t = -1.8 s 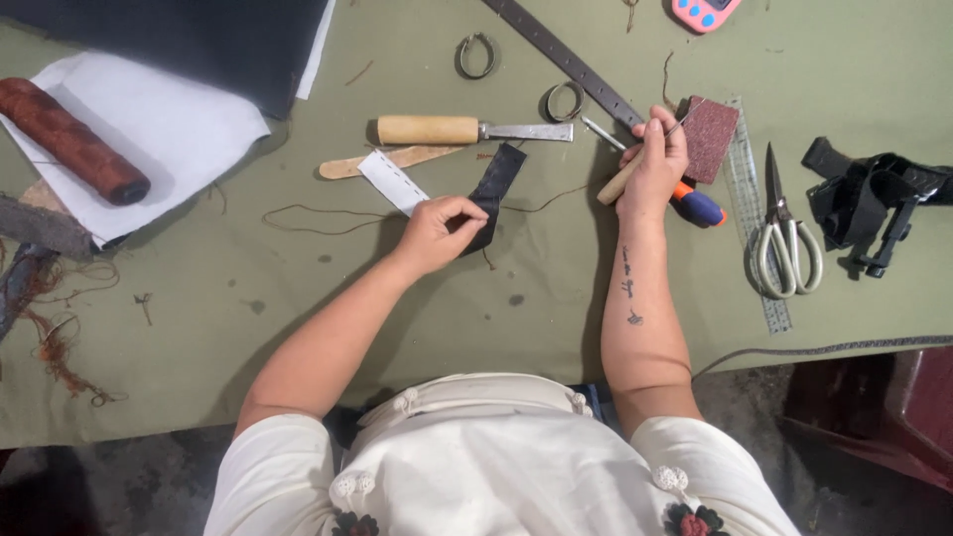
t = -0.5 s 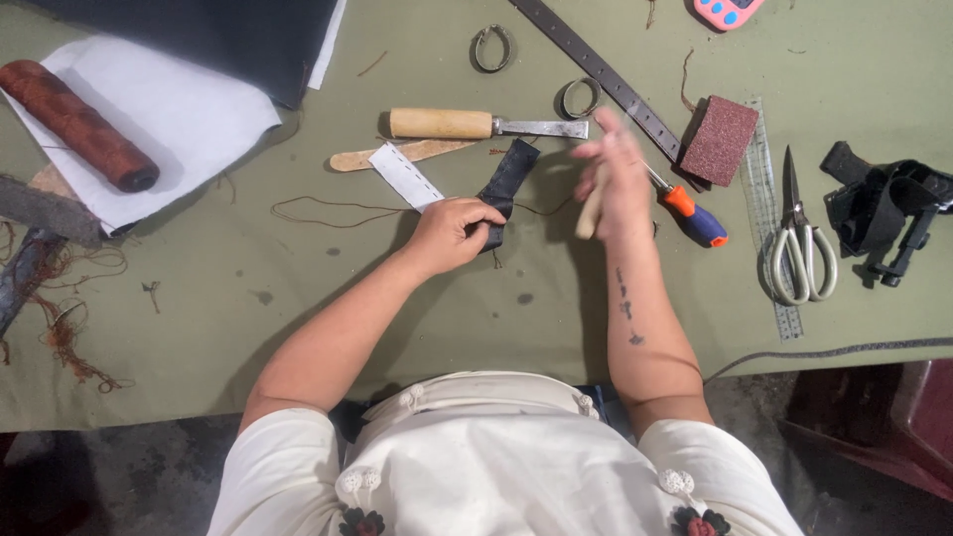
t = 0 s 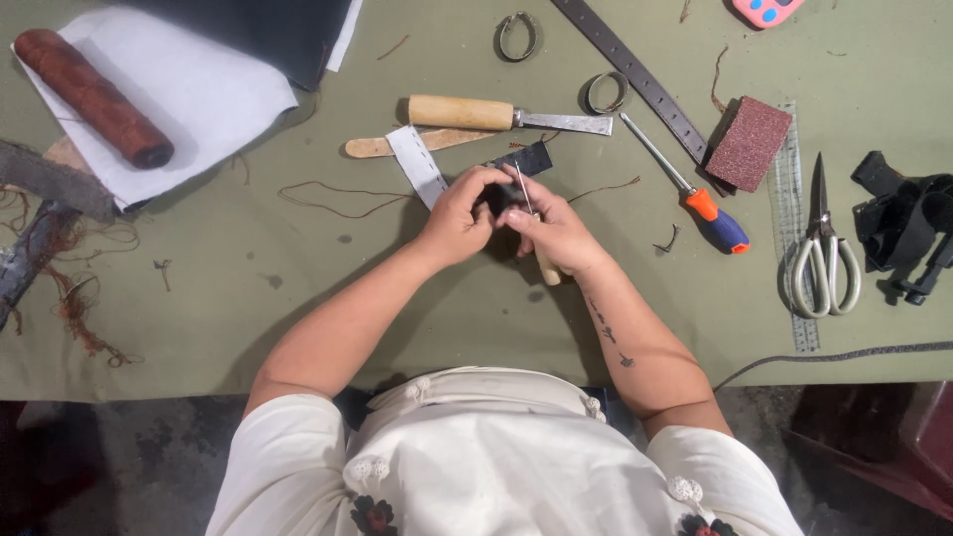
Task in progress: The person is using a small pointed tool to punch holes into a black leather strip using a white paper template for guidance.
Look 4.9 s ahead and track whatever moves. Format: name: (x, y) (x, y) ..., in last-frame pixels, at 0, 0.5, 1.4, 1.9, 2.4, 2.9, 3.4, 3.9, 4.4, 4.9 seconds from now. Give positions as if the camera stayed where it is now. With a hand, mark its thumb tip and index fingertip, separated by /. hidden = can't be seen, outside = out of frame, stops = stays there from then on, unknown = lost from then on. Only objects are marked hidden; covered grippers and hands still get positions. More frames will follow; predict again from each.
black leather strip with white backing: (488, 191) (494, 192) (518, 144) (510, 155) (543, 155) (549, 184) (517, 152) (505, 140) (506, 143) (504, 148)
wooden-handled awl: (538, 235) (539, 224) (625, 185) (607, 185) (606, 188) (610, 188) (577, 178) (525, 197) stops
long brown thread: (354, 198) (354, 198) (495, 189) (502, 198) (415, 179) (403, 160) (406, 130) (397, 135) stops
left hand: (480, 205)/(507, 180) (494, 218)/(525, 192) (420, 148)/(425, 134) (434, 132)/(434, 121) (573, 170)/(573, 138) (559, 197)/(549, 190) (509, 165)/(506, 155) (492, 150)/(498, 134) (492, 149)/(498, 143) (488, 148)/(497, 144)
right hand: (509, 216)/(507, 167) (503, 211)/(516, 167) (627, 143)/(641, 132) (599, 149)/(608, 136) (597, 150)/(609, 137) (597, 155)/(610, 147) (553, 169)/(576, 134) (511, 206)/(514, 162) stops

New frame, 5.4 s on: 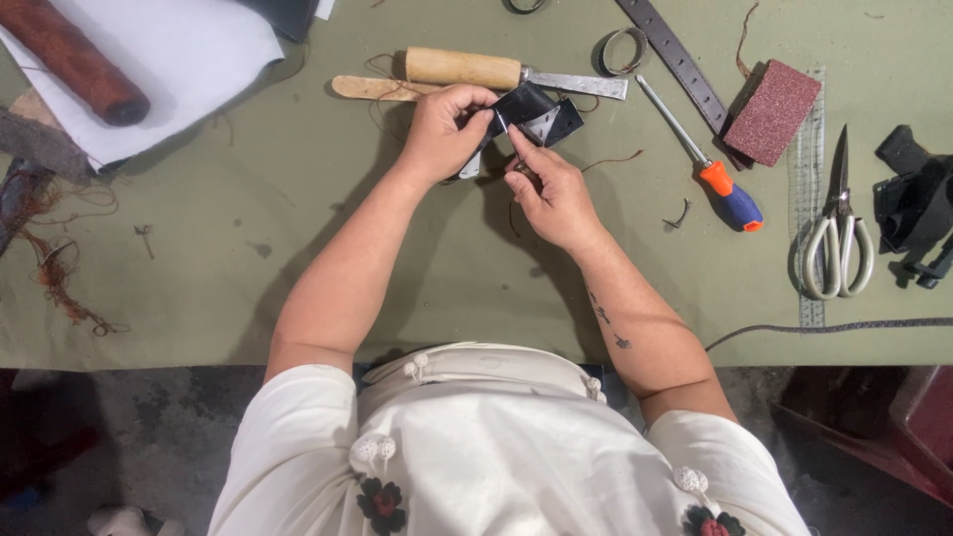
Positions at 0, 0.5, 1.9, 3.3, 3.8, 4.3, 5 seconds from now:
black leather strip with white backing: (503, 112) (510, 113) (511, 114) (510, 126) (509, 123) (512, 97) (494, 147)
wooden-handled awl: (523, 167) (524, 170) (520, 169) (522, 178) (532, 154) (557, 138) (525, 164)
left hand: (487, 111)/(499, 107) (489, 113)/(494, 111) (491, 113)/(494, 111) (499, 128)/(498, 129) (510, 141)/(514, 113) (467, 109)/(465, 105) (495, 121)/(515, 105)
right hand: (511, 175)/(510, 131) (508, 180)/(509, 135) (508, 179)/(511, 139) (505, 175)/(504, 138) (521, 158)/(531, 120) (545, 142)/(557, 108) (513, 169)/(513, 135)

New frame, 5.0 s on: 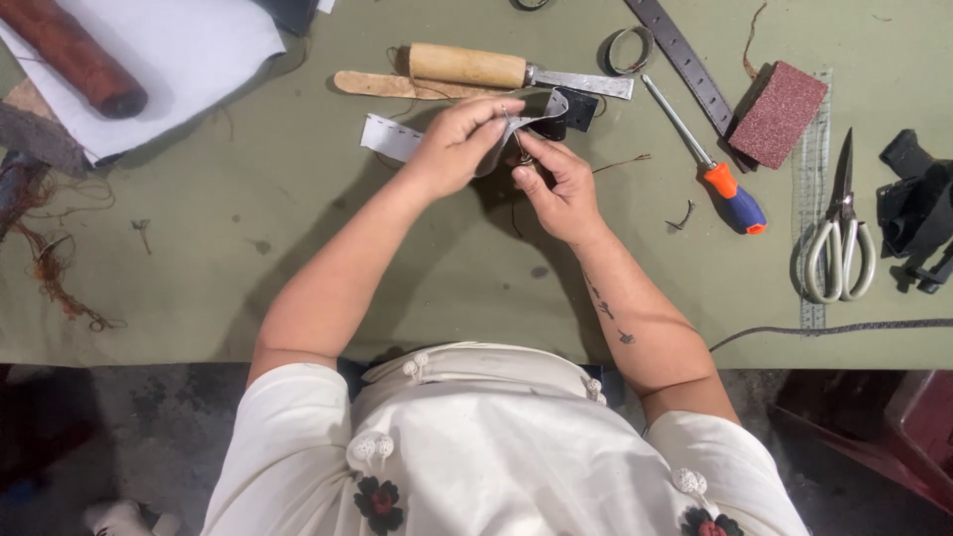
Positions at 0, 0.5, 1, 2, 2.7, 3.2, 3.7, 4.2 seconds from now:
wooden-handled awl: (530, 164) (525, 166) (525, 165) (524, 161) (535, 151) (526, 154) (546, 151) (545, 150)
long brown thread: (410, 89) (424, 86) (432, 86) (428, 89) (470, 120) (279, 151) (273, 179) (266, 207)
left hand: (500, 120)/(521, 104) (501, 130)/(494, 126) (487, 121)/(486, 131) (493, 124)/(504, 113) (449, 131)/(459, 120) (96, 205)/(92, 191) unknown
right hand: (517, 169)/(518, 134) (518, 171)/(513, 138) (518, 169)/(513, 136) (515, 169)/(517, 135) (526, 154)/(530, 120) (518, 162)/(522, 129) (535, 151)/(543, 116) (534, 152)/(544, 114)

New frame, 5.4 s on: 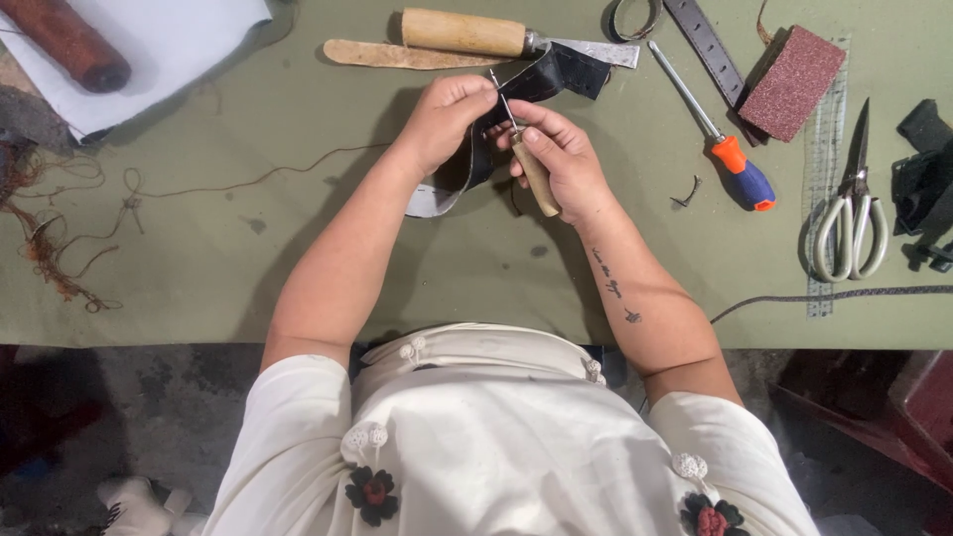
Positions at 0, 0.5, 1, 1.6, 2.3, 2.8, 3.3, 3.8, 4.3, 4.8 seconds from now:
black leather strip with white backing: (479, 137) (485, 129) (486, 129) (489, 135) (501, 124) (505, 124) (523, 99) (522, 99) (505, 88) (484, 93)
wooden-handled awl: (526, 156) (526, 156) (516, 157) (521, 155) (541, 138) (541, 139) (541, 130) (538, 148) (532, 150) (533, 155)
long brown thread: (268, 174) (280, 170) (279, 155) (278, 160) (297, 122) (276, 182) stops
left hand: (494, 91)/(492, 121) (491, 89)/(489, 105) (476, 73)/(483, 81) (486, 82)/(493, 80) (106, 169)/(123, 156) (158, 150)/(147, 131) (529, 98)/(528, 77) (514, 92)/(515, 94) (493, 71)/(493, 85) (502, 79)/(504, 95)
right hand: (525, 132)/(509, 108) (522, 134)/(509, 109) (511, 143)/(501, 115) (514, 139)/(510, 108) (538, 121)/(539, 90) (538, 123)/(542, 95) (534, 129)/(537, 101) (524, 147)/(532, 111) (517, 149)/(515, 99) (521, 142)/(517, 110)

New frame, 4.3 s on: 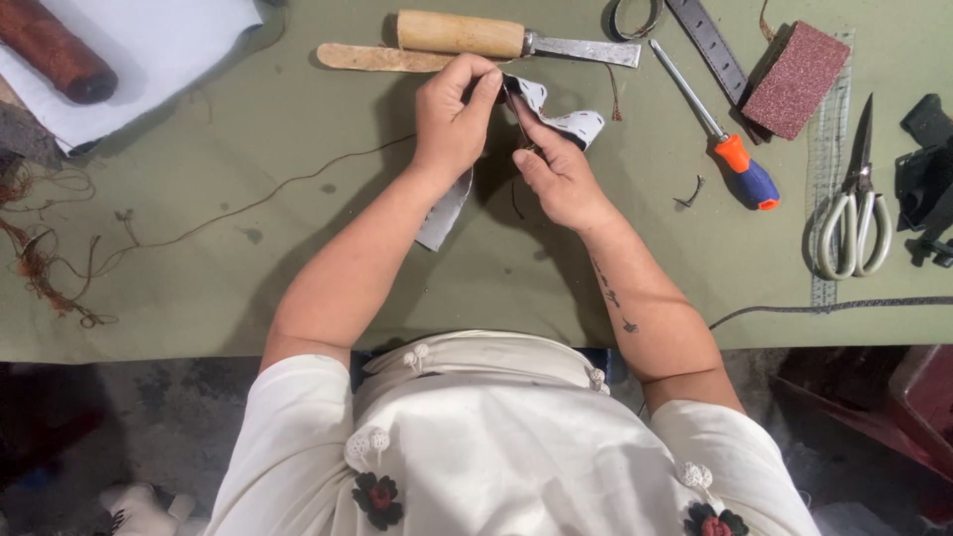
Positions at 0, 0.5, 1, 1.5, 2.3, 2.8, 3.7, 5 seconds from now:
black leather strip with white backing: (506, 89) (486, 96) (495, 91) (498, 95) (491, 92) (489, 82) outside (437, 44)
wooden-handled awl: (535, 152) (536, 158) (532, 147) (531, 150) (587, 129) (751, 96) (820, 120) (605, 144)
long brown thread: (276, 191) (276, 191) (276, 191) (265, 192) (277, 196) (642, 63) (461, 54) (529, 92)
reddish sanding block: (795, 79) (795, 79) (795, 79) (795, 79) (795, 79) (795, 79) (795, 73) (769, 79)
left hand: (494, 73)/(494, 88) (503, 81)/(505, 97) (491, 75)/(488, 92) (495, 82)/(490, 100) (481, 82)/(478, 91) (472, 75)/(472, 82) outside (447, 78)/(482, 47)
right hand: (519, 151)/(516, 100) (523, 144)/(518, 112) (530, 145)/(516, 113) (525, 144)/(515, 114) (598, 101)/(591, 71) (796, 65)/(785, 33) (880, 104)/(882, 92) (625, 94)/(646, 55)

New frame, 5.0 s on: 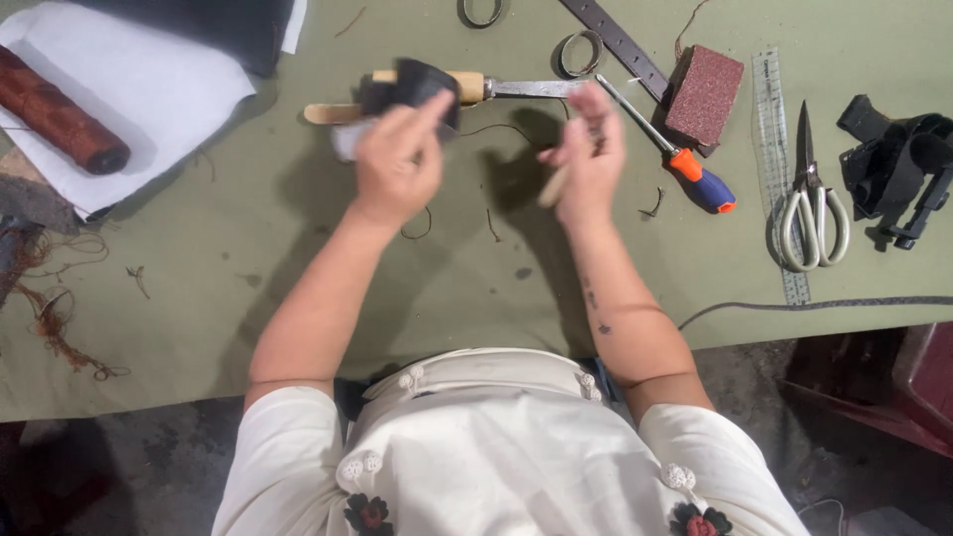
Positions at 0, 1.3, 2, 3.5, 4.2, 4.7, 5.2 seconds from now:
black leather strip with white backing: (405, 95) (464, 164) (465, 162) (480, 133) (478, 130) (482, 129) (487, 130)
wooden-handled awl: (567, 167) (576, 175) (531, 174) (483, 188) (483, 184) (484, 191) (485, 194)
long brown thread: (491, 128) (521, 209) (570, 205) stops
left hand: (418, 122)/(444, 94) (429, 138)/(447, 120) (439, 133)/(455, 124) (443, 138)/(458, 143) (453, 138)/(458, 146) (454, 142)/(461, 143) (462, 148)/(464, 152)
right hand: (579, 122)/(592, 88) (582, 122)/(585, 95) (507, 183)/(507, 133) (473, 190)/(466, 154) (476, 189)/(465, 153) (477, 192)/(464, 159) (474, 194)/(462, 165)

